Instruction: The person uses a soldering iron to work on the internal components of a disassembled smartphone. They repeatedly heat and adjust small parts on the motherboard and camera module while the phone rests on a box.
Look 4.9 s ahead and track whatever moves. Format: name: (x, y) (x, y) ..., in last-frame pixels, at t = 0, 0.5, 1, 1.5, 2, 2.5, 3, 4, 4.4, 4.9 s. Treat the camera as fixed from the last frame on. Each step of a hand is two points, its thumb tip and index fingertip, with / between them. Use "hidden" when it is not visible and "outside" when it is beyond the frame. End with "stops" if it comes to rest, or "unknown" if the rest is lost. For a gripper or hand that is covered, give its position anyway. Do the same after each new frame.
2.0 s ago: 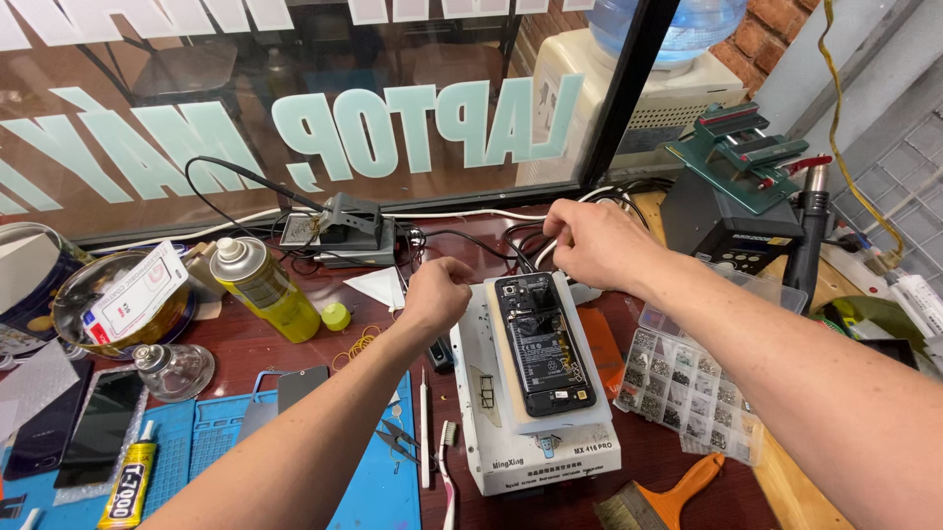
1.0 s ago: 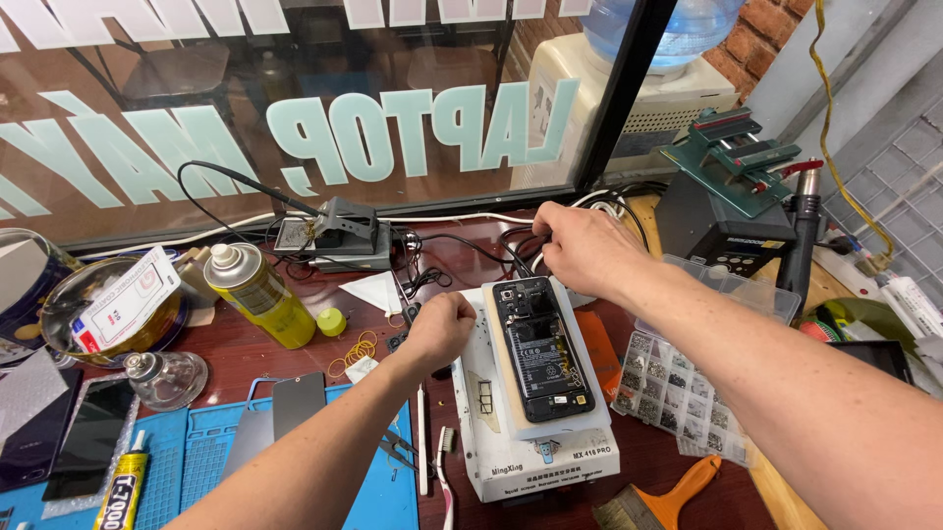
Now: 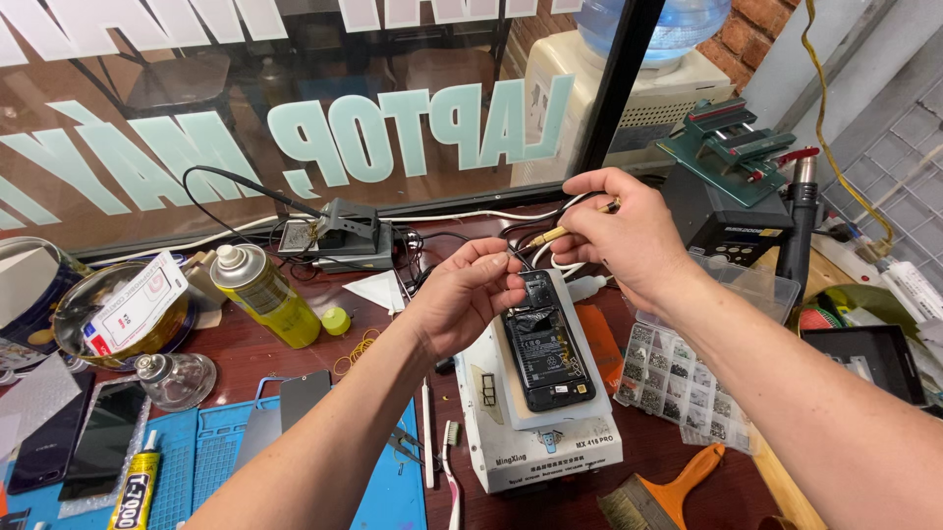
gold precision screwdriver: (564, 230) (568, 238) (575, 250) (572, 260) (566, 262) hidden hidden (577, 271) (595, 281) (578, 281)
left hand: (501, 254)/(504, 246) (511, 267)/(514, 259) (519, 304)/(551, 284) (517, 310)/(548, 289) (462, 292)/(461, 275) (455, 329)/(460, 317) (473, 323)/(476, 316) (478, 324)/(478, 317) (468, 318)/(463, 319) (470, 314)/(464, 301)
right hand: (568, 216)/(565, 191) (568, 229)/(558, 197) (570, 256)/(559, 239) (568, 264)/(554, 249) (556, 281)/(552, 257) (565, 277)/(550, 253) (563, 276)/(548, 251) (571, 268)/(561, 252) (590, 275)/(587, 254) (574, 274)/(569, 253)

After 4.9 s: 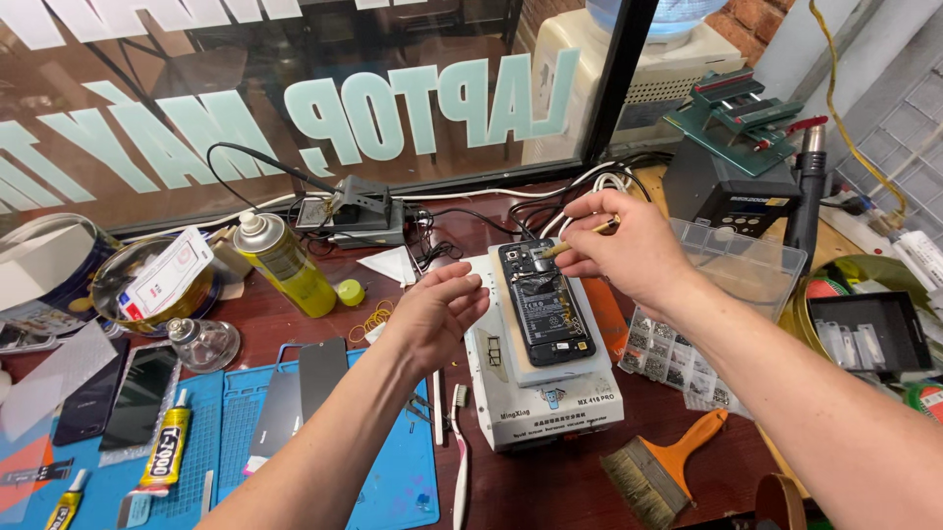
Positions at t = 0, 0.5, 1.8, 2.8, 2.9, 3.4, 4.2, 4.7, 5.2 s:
gold precision screwdriver: (573, 241) (571, 247) (590, 246) (606, 287) stops
left hand: (472, 278)/(467, 267) (492, 272)/(500, 261) (518, 267)/(527, 256) (544, 351)/(590, 288) (542, 352)/(588, 289) (544, 353)/(582, 290) (544, 354)/(580, 294) (542, 357)/(583, 305) (546, 358)/(573, 342)
right hand: (569, 233)/(565, 215) (569, 238)/(562, 220) (590, 238)/(580, 207) (605, 295)/(583, 273) (604, 298)/(582, 274) (608, 299)/(585, 279) stops

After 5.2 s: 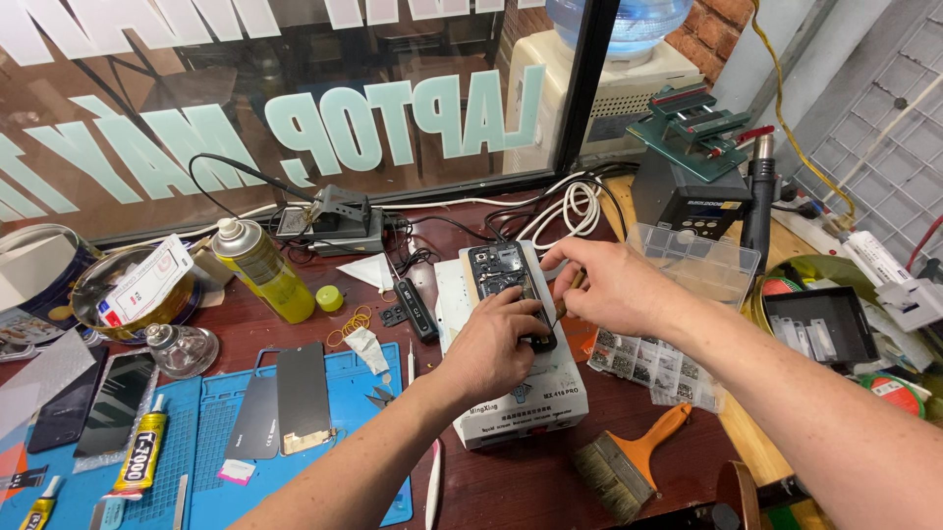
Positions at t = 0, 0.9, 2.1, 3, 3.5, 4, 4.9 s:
gold precision screwdriver: (572, 287) (572, 289) (572, 290) (557, 293) (558, 302) (553, 295) (554, 292)
left hand: (517, 350)/(543, 335) (521, 347)/(538, 321) (521, 347)/(540, 322) (525, 351)/(545, 330) (524, 349)/(543, 323) (544, 354)/(547, 325) (544, 353)/(548, 322)
right hand: (575, 295)/(547, 271) (572, 295)/(547, 271) (573, 297)/(546, 271) (548, 302)/(544, 280) (564, 295)/(555, 286) stops

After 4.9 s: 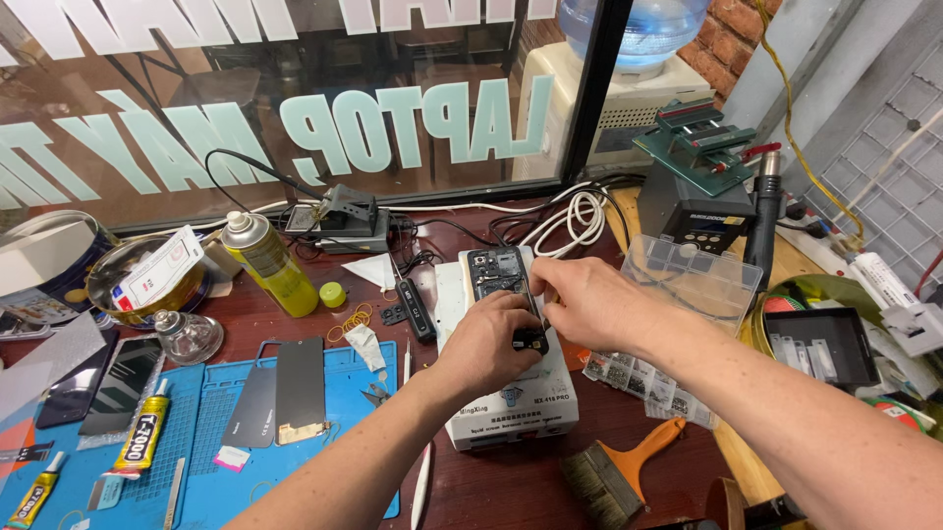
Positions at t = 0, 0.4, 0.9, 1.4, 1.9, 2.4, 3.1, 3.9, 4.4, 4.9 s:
gold precision screwdriver: (544, 299) (545, 294) (562, 293) (568, 295) (561, 304) (571, 303) (536, 274) (548, 279) (548, 284) (546, 294)
left hand: (532, 358)/(538, 328) (535, 359)/(541, 328) (458, 310)/(456, 302) (437, 309)/(439, 300) (458, 277)/(464, 270) (456, 280)/(460, 278) (470, 286)/(473, 278) (478, 293)/(480, 284) (495, 309)/(496, 300) (492, 347)/(533, 292)
right hand: (546, 303)/(542, 292) (537, 302)/(542, 283) (555, 290)/(550, 273) (561, 286)/(560, 275) (554, 295)/(557, 285) (564, 295)/(566, 287) (532, 264)/(531, 249) (543, 268)/(543, 251) (545, 276)/(539, 255) (545, 300)/(527, 275)

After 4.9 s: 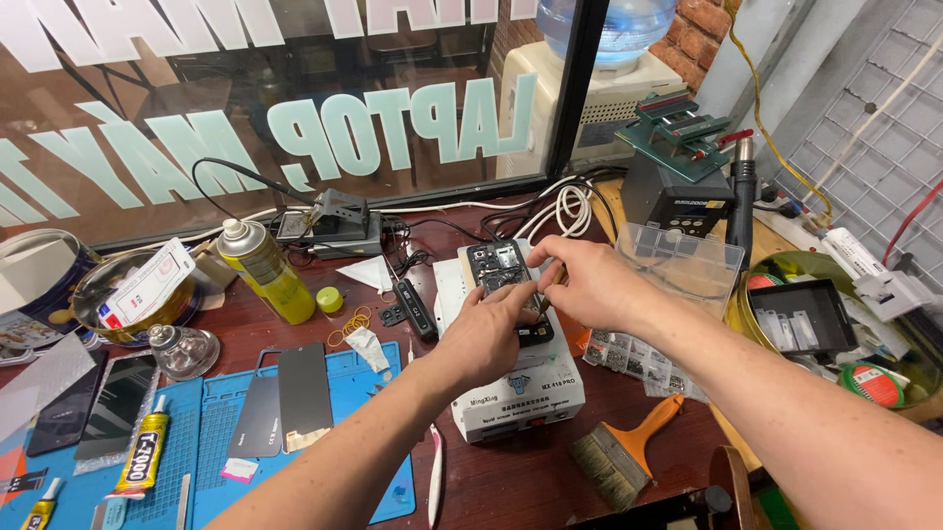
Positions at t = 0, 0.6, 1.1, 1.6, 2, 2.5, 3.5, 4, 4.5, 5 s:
gold precision screwdriver: (551, 281) (545, 284) (534, 283) (534, 282) (530, 280) (552, 276) (550, 276) (559, 282) stops
left hand: (501, 336)/(538, 280) (498, 345)/(531, 287) (526, 344)/(519, 303) (526, 345)/(519, 305) (525, 345)/(515, 306) (445, 305)/(444, 295) (455, 302)/(457, 298) (453, 301)/(439, 298) (449, 313)/(438, 313) (447, 310)/(437, 313)
right hand: (552, 287)/(532, 263) (551, 294)/(524, 273) (542, 293)/(538, 283) (536, 291)/(535, 281) (531, 289)/(532, 273) (535, 271)/(533, 262) (535, 270)/(538, 265) (548, 277)/(551, 273) stops

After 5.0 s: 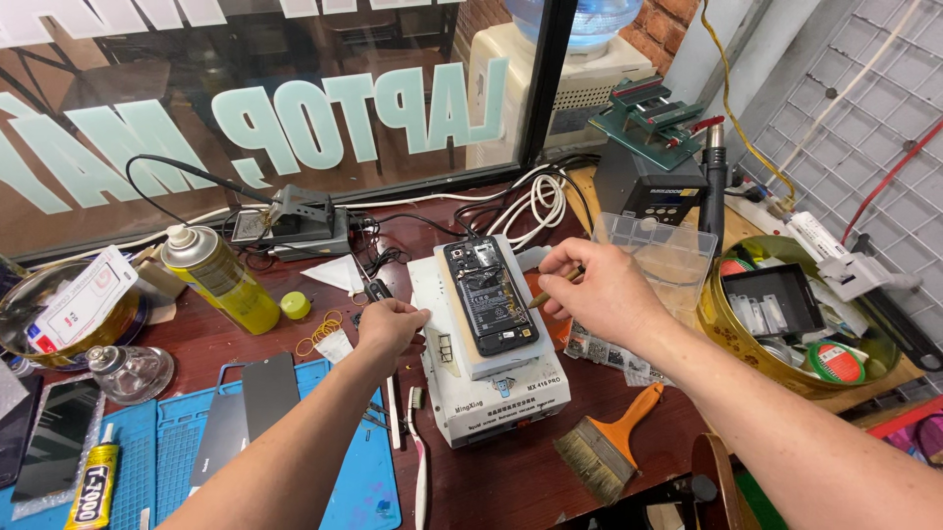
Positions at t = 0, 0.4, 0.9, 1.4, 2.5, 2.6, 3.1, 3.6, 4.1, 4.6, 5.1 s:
gold precision screwdriver: (554, 289) (555, 291) (557, 289) (561, 247) (551, 265) (552, 263) (555, 275) (552, 298) (546, 302) (535, 302) (529, 298)
left hand: (428, 315)/(418, 318) (421, 314)/(415, 306) (417, 300)/(416, 301) (455, 263)/(460, 262) (481, 278)/(483, 272) (483, 279)/(485, 273) (509, 299)/(515, 284) (495, 346)/(534, 287) (494, 348)/(530, 292) (506, 352)/(519, 332) (507, 353)/(519, 335)
right hand: (543, 281)/(545, 275) (543, 283)/(544, 279) (547, 280)/(548, 276) (554, 234)/(554, 228) (544, 251)/(540, 243) (542, 254)/(539, 243) (547, 268)/(545, 256) (543, 295)/(540, 287) (537, 300)/(529, 287) (537, 302)/(528, 289) (536, 294)/(524, 284)

